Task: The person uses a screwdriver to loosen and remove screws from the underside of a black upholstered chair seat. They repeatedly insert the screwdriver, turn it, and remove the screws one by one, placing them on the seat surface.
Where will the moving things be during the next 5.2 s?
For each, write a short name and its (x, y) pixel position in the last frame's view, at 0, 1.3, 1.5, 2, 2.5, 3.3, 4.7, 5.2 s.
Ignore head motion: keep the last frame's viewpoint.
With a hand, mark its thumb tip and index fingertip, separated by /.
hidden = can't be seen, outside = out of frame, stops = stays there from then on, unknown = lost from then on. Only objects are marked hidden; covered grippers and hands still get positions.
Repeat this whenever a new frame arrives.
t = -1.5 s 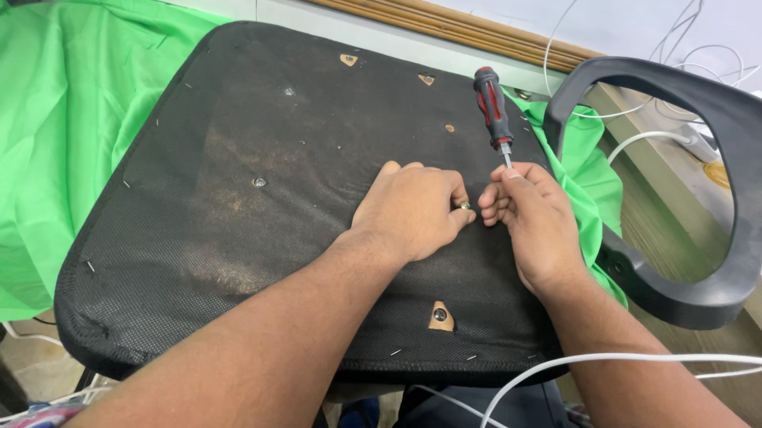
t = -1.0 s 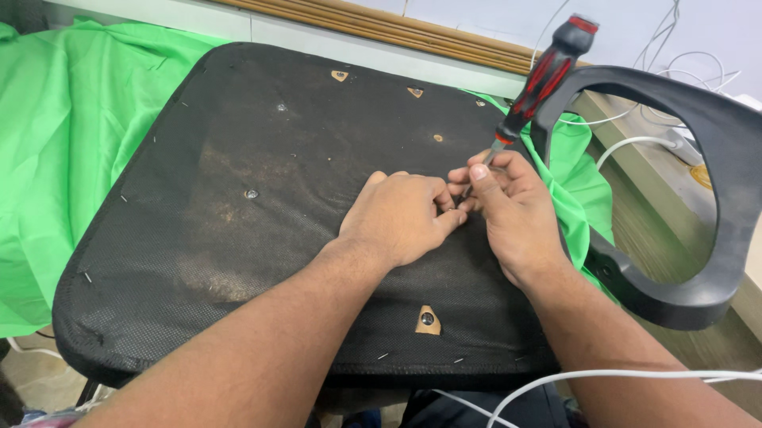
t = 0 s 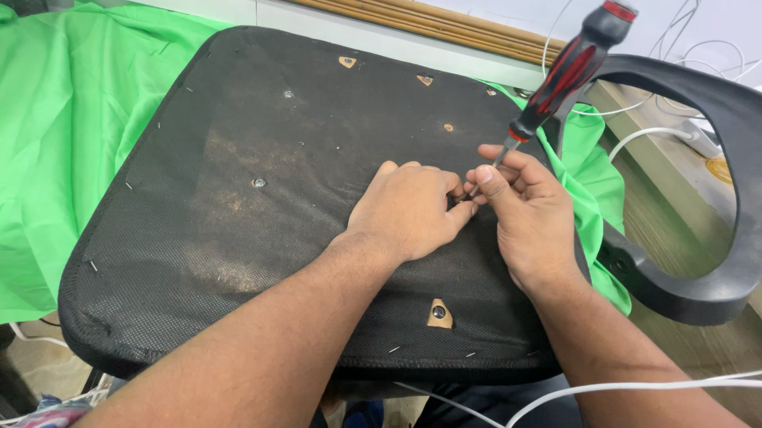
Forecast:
red and black screwdriver: (536, 112) (560, 130) (555, 123) (548, 114) (559, 147) (572, 145) (540, 115) (548, 118)
right hand: (482, 172)/(480, 153) (478, 171)/(482, 153) (489, 154)/(481, 143) (517, 130)/(495, 145) (531, 143)/(508, 166) (526, 147)/(502, 158) (483, 163)/(480, 162) (494, 160)/(489, 149)

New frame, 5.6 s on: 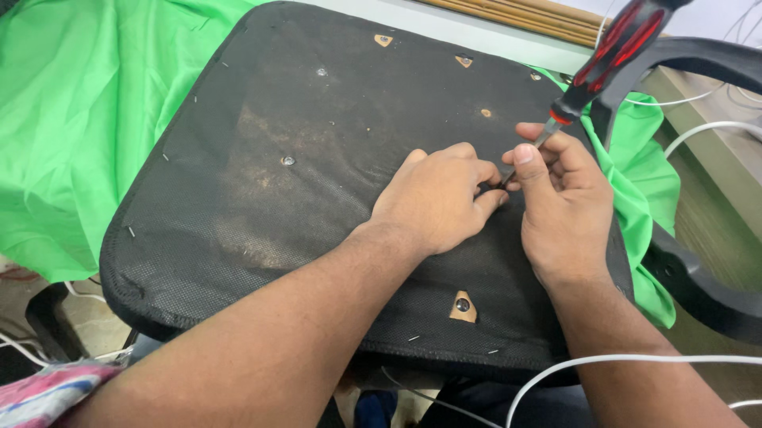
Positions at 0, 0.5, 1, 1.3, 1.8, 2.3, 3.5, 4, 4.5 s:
red and black screwdriver: (579, 94) (579, 91) (581, 93) (586, 97) (588, 100) (576, 93) (587, 102) (605, 114) (629, 112)
left hand: (502, 197)/(493, 188) (507, 201)/(489, 193) (505, 203)/(489, 194) (504, 205)/(490, 194) (506, 201)/(489, 191) (500, 202)/(487, 194) (496, 201)/(481, 201) (498, 197)/(483, 201) (504, 188)/(488, 193)
right hand: (519, 150)/(520, 134) (513, 161)/(531, 131) (521, 160)/(528, 134) (526, 162)/(520, 138) (514, 165)/(533, 148) (520, 161)/(519, 143) (528, 158)/(528, 147) (527, 156)/(529, 144) (544, 148)/(545, 140)

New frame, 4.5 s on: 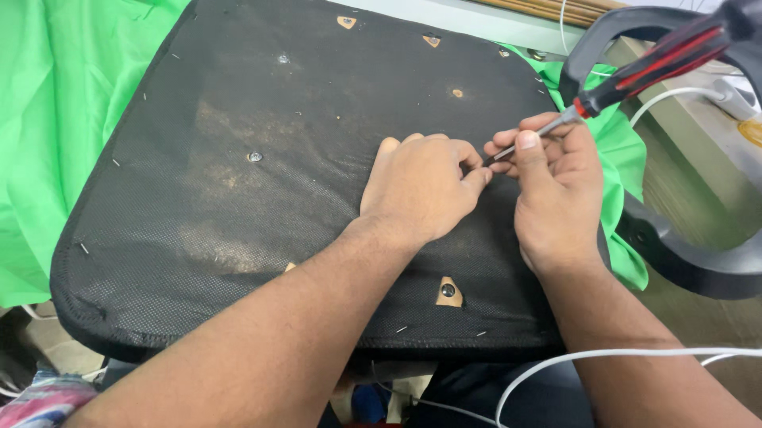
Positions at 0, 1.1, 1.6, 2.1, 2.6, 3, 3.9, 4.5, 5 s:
red and black screwdriver: (604, 94) (528, 59) (518, 61) (535, 64) (553, 71) (558, 72) (581, 77) (584, 85) (590, 101)
dark metal screw: (482, 166) (476, 170) (479, 170) (476, 167) (479, 168) (479, 171) (475, 171) (474, 174) (470, 177)
left hand: (487, 176)/(471, 182) (479, 181)/(465, 175) (490, 178)/(473, 179) (478, 176)/(469, 180) (491, 179)/(463, 186) (488, 180)/(468, 184) (487, 182)/(468, 180) (486, 190)/(466, 183) (480, 190)/(457, 196)
right hand: (523, 134)/(524, 126) (486, 141)/(491, 122) (489, 139)/(482, 126) (489, 138)/(491, 125) (497, 133)/(497, 124) (501, 133)/(496, 121) (512, 129)/(508, 123) (511, 132)/(512, 125) (531, 129)/(526, 128)

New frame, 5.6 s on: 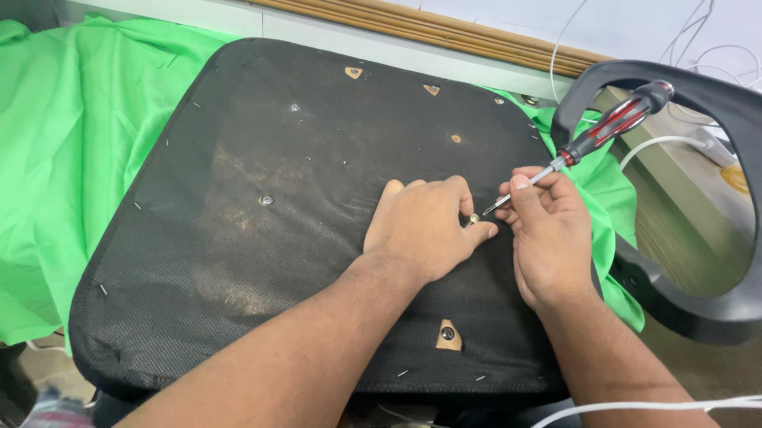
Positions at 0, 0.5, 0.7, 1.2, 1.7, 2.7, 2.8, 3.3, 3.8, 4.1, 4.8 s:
red and black screwdriver: (580, 145) (573, 144) (570, 146) (576, 145) (580, 146) (582, 148) (583, 148) (593, 154) stops
dark metal screw: (473, 219) (473, 217) (474, 218) (475, 217) (471, 218) (471, 219) (472, 218) (434, 185) (441, 226) stops
left hand: (493, 232)/(463, 222) (487, 222)/(467, 214) (485, 226)/(471, 230) (486, 231)/(466, 230) (479, 230)/(459, 225) (481, 230)/(473, 213) (478, 226)/(472, 226) (456, 177)/(449, 184) (444, 240)/(446, 218) (437, 216)/(444, 215) (434, 228)/(426, 214)
right hand: (521, 179)/(520, 174) (515, 183)/(512, 178) (515, 183)/(512, 178) (515, 182)/(513, 176) (517, 181)/(515, 173) (520, 179)/(517, 174) (521, 179)/(519, 174) (530, 176)/(528, 173) stops

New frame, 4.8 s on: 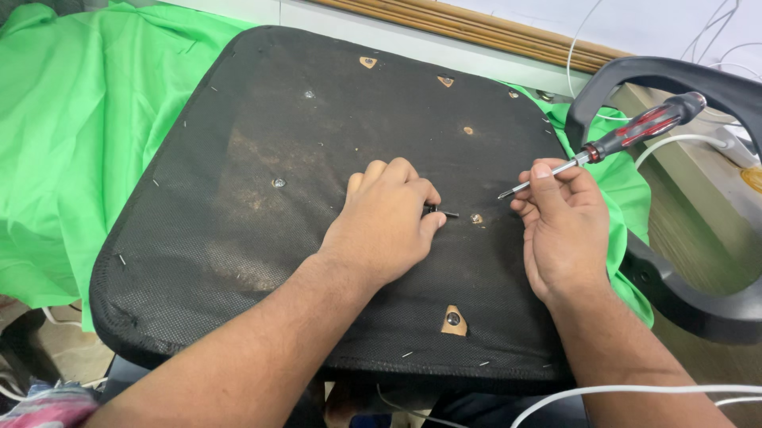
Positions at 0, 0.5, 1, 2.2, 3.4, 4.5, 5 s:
red and black screwdriver: (605, 145) (603, 142) (601, 141) (580, 117) (554, 113) (459, 159) (450, 170)
dark metal screw: (443, 212) (462, 202) (471, 213) (480, 200) (480, 203) (481, 204) (474, 203)
left hand: (440, 217)/(433, 203) (464, 201)/(464, 197) (472, 218)/(477, 217) (482, 212)/(467, 210) (481, 218)/(462, 213) (466, 212)/(472, 196) (450, 205)/(459, 201)
right hand: (543, 168)/(539, 166) (538, 167)/(534, 167) (537, 166)/(533, 166) (507, 168)/(509, 153) (492, 176)/(499, 174) (502, 195)/(506, 178) (476, 209)/(479, 188)

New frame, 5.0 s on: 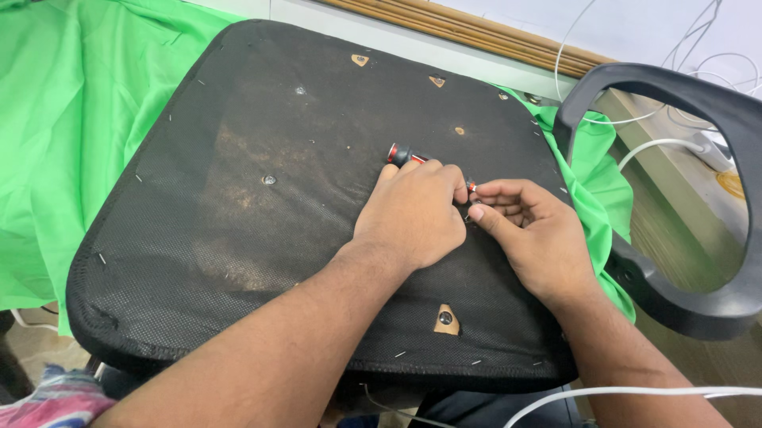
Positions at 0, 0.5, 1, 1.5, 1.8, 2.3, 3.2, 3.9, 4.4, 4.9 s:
right hand: (474, 213)/(477, 191) (475, 218)/(484, 190) (478, 216)/(481, 178) (477, 216)/(492, 187) (480, 215)/(493, 187) (479, 213)/(487, 179) (479, 211)/(491, 189) (479, 212)/(491, 188) (478, 213)/(482, 182) (478, 212)/(492, 189)

